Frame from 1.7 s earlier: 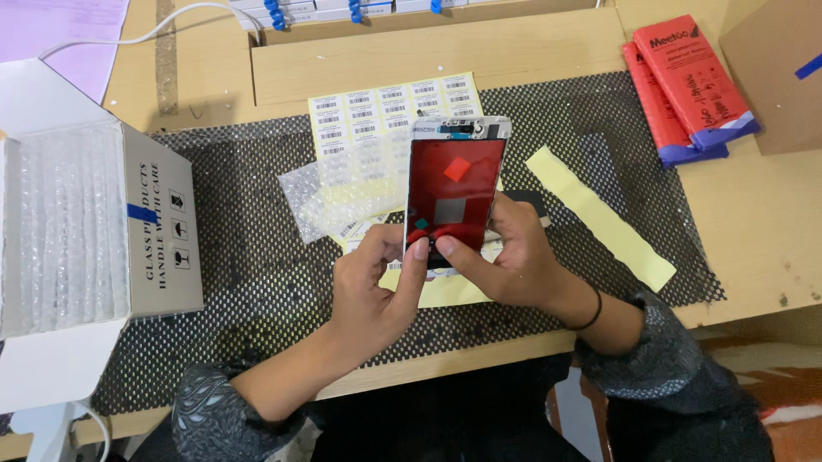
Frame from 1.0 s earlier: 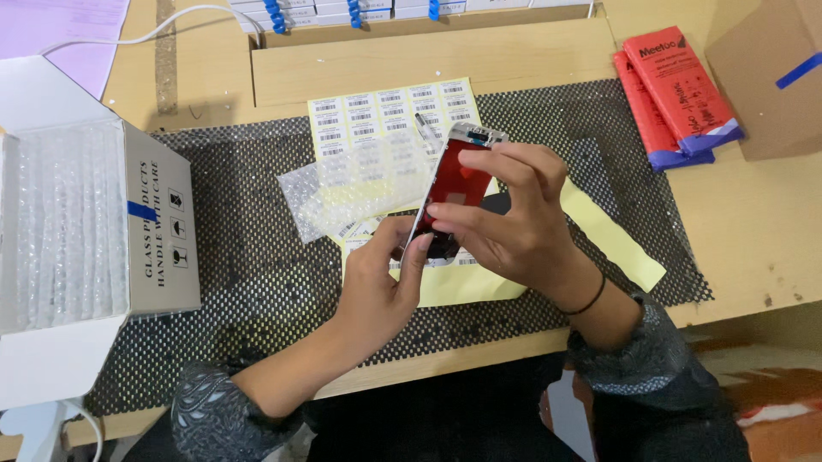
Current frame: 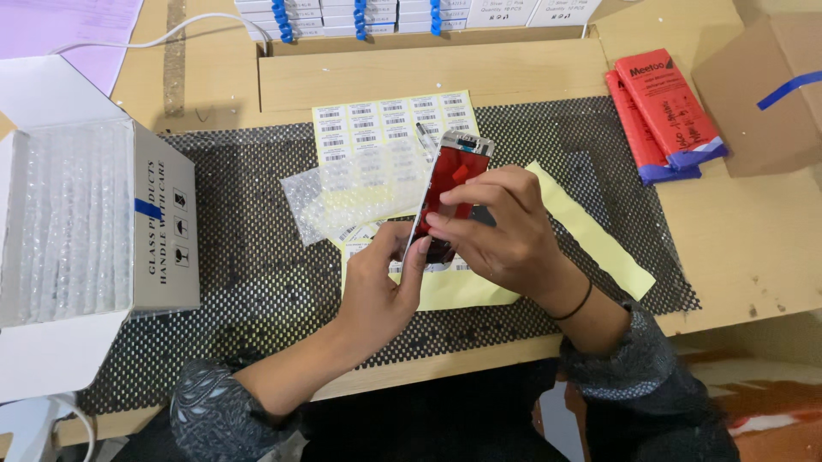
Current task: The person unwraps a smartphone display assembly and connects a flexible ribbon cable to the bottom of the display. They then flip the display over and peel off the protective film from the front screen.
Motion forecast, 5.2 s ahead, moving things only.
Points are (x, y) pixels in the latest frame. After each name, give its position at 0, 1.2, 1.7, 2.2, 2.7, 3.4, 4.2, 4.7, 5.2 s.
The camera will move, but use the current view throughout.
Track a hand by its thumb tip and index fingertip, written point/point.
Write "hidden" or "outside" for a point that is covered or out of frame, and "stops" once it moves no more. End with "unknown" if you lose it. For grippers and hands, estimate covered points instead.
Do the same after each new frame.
left hand: (422, 242)/(427, 234) (424, 248)/(432, 238) (427, 248)/(435, 238) (416, 241)/(426, 229) (418, 243)/(429, 230) (412, 237)/(422, 229) (397, 234)/(413, 233) (445, 270)/(439, 233) (421, 247)/(425, 211)
right hand: (432, 226)/(433, 225) (442, 233)/(438, 236) (450, 226)/(441, 233) (450, 236)/(453, 246) (453, 247)/(452, 252) (498, 256)/(481, 255) (447, 247)/(441, 240) (447, 234)/(444, 230) (441, 228)/(434, 235)

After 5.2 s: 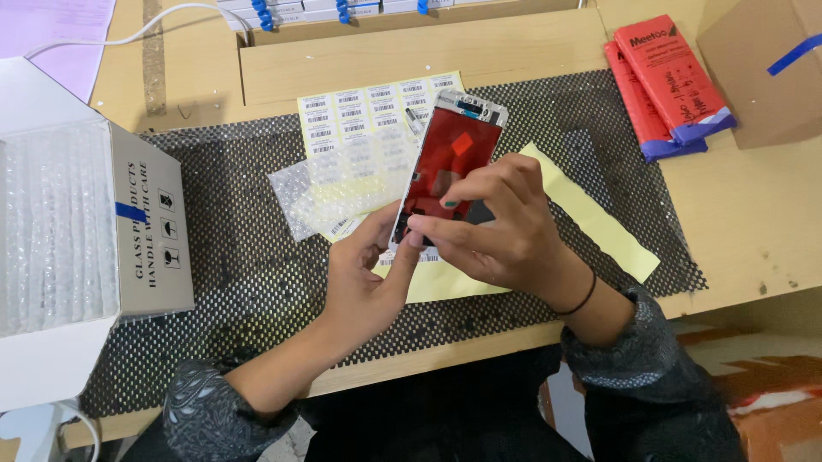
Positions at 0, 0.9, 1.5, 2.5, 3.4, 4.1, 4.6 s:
white phone display assembly with red backing: (444, 173) (465, 183) (456, 179) (453, 179) (455, 183) (453, 182) (438, 183)
left hand: (412, 239)/(414, 201) (422, 252)/(415, 232) (419, 243)/(416, 218) (414, 241)/(412, 218) (422, 248)/(413, 211) (418, 244)/(416, 195) (408, 229)/(397, 189)
right hand: (430, 219)/(422, 226) (442, 230)/(443, 227) (437, 256)/(441, 233) (430, 226)/(426, 210) (435, 225)/(432, 229) (435, 220)/(435, 224) (429, 224)/(428, 225)

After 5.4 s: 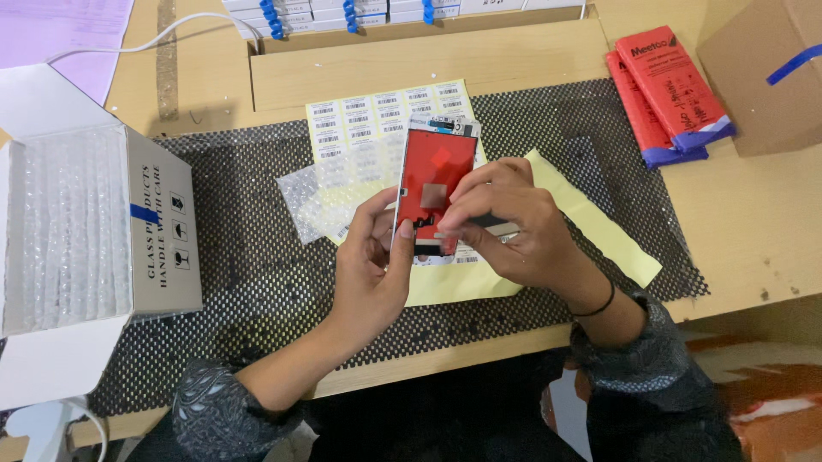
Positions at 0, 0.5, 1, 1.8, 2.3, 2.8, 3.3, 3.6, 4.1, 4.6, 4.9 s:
white phone display assembly with red backing: (434, 189) (442, 194) (445, 202) (448, 196) (441, 190) (442, 195) (452, 201) (432, 189) (420, 185) (387, 174) (397, 176)
left hand: (406, 232)/(399, 191) (415, 232)/(409, 193) (421, 235)/(418, 193) (422, 236)/(417, 201) (411, 236)/(404, 196) (416, 235)/(407, 194) (420, 240)/(415, 200) (403, 232)/(397, 192) (401, 231)/(379, 187) (406, 234)/(358, 189) (418, 249)/(363, 195)
right hand: (446, 230)/(446, 229) (432, 240)/(437, 236) (431, 241)/(426, 230) (432, 232)/(475, 123) (435, 240)/(418, 200) (429, 253)/(413, 206) (436, 234)/(426, 212) (444, 221)/(416, 201) (466, 219)/(453, 150) (432, 223)/(423, 199) (438, 221)/(433, 219)

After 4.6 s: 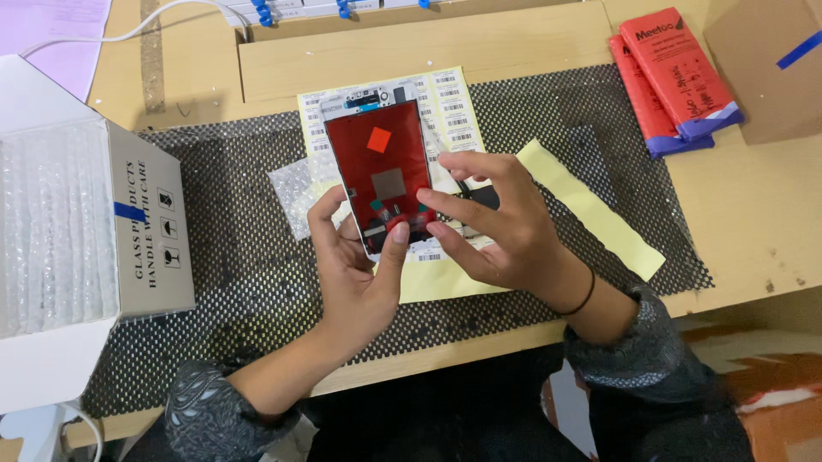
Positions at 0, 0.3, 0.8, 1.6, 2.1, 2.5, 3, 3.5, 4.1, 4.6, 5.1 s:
white phone display assembly with red backing: (381, 168) (392, 170) (373, 161) (360, 159) (385, 164) (415, 165) (418, 168) (414, 174) (415, 176) (407, 174) (416, 187)
left hand: (402, 231)/(351, 184) (414, 245)/(356, 190) (398, 230)/(341, 179) (390, 230)/(329, 181) (407, 226)/(358, 179) (407, 239)/(377, 171) (415, 238)/(379, 172) (428, 249)/(375, 175) (435, 250)/(380, 173) (427, 233)/(376, 180) (429, 242)/(381, 194)
right hand: (429, 219)/(418, 195) (435, 217)/(430, 215) (434, 231)/(437, 231) (436, 250)/(442, 248) (434, 237)/(438, 235) (444, 216)/(447, 216) (442, 216)/(447, 205) (439, 215)/(446, 208) (435, 220)/(440, 216) (449, 205)/(464, 124) (436, 230)/(419, 223)

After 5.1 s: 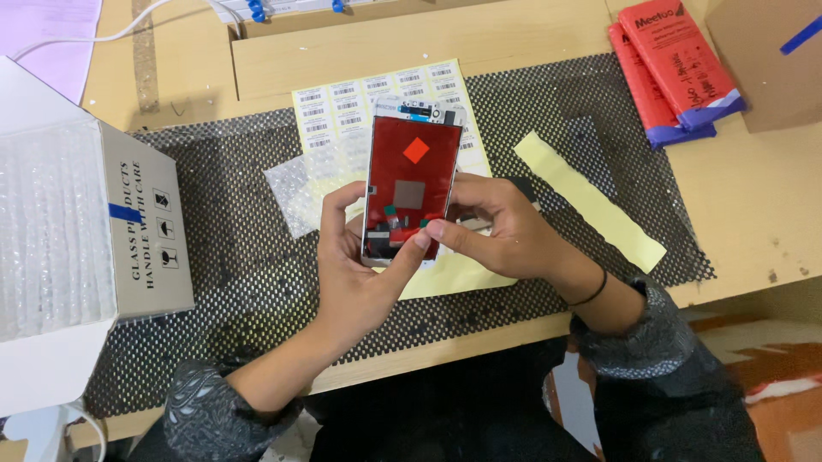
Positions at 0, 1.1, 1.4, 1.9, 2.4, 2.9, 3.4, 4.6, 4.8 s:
white phone display assembly with red backing: (411, 184) (459, 197) (463, 203) (455, 210) (414, 178) (370, 152) (370, 151) (389, 162) (392, 165)
clear protective film: hidden (459, 197) (463, 203) (455, 208) (417, 202) (459, 228) (490, 228) (480, 225) (480, 225)
left hand: (425, 239)/(376, 192) (392, 218)/(450, 206) (456, 279)/(455, 220) (445, 268)/(441, 230) (435, 247)/(407, 193) (411, 235)/(350, 173) (408, 243)/(340, 173) (420, 257)/(359, 179) (422, 257)/(361, 180)
right hand: (432, 226)/(415, 220) (479, 163)/(504, 130) (481, 148)/(488, 109) (479, 152)/(486, 144) (442, 222)/(450, 227) (530, 220)/(542, 219) (570, 191)/(571, 191) (555, 184)/(560, 181) (553, 185)/(558, 182)

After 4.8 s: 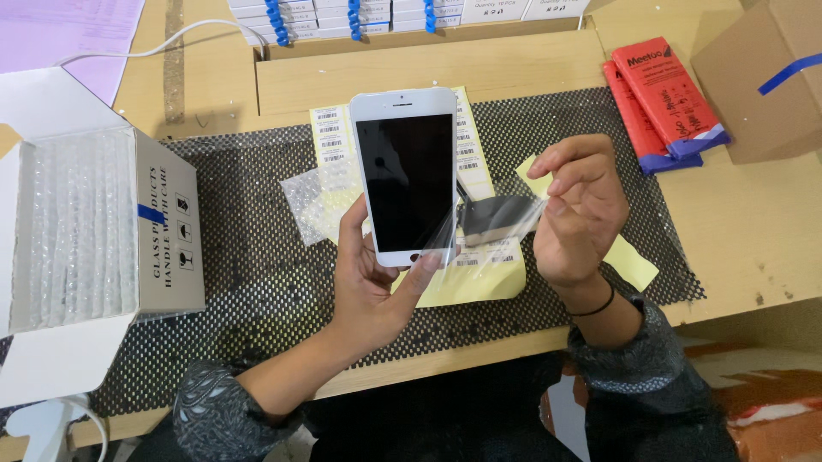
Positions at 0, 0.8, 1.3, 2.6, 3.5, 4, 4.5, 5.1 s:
white phone display assembly with red backing: (406, 178) (406, 180) (407, 180) (420, 170) (438, 236) (434, 237) (427, 238) (419, 245)
clear protective film: (485, 236) (482, 237) (472, 234) (443, 186) (443, 226) (438, 224) (426, 224) (419, 230)
left hand: (429, 265)/(376, 191) (427, 261)/(378, 190) (418, 260)/(372, 191) (419, 230)/(404, 175) (397, 232)/(431, 237) (381, 215)/(417, 230) (370, 201)/(406, 206) (351, 207)/(385, 211)
right hand: (553, 200)/(558, 198) (544, 204)/(548, 203) (529, 216)/(537, 218) (495, 188)/(504, 198) (505, 165)/(500, 183) (512, 175)/(504, 193) (505, 185)/(492, 199) (493, 205)/(486, 215)

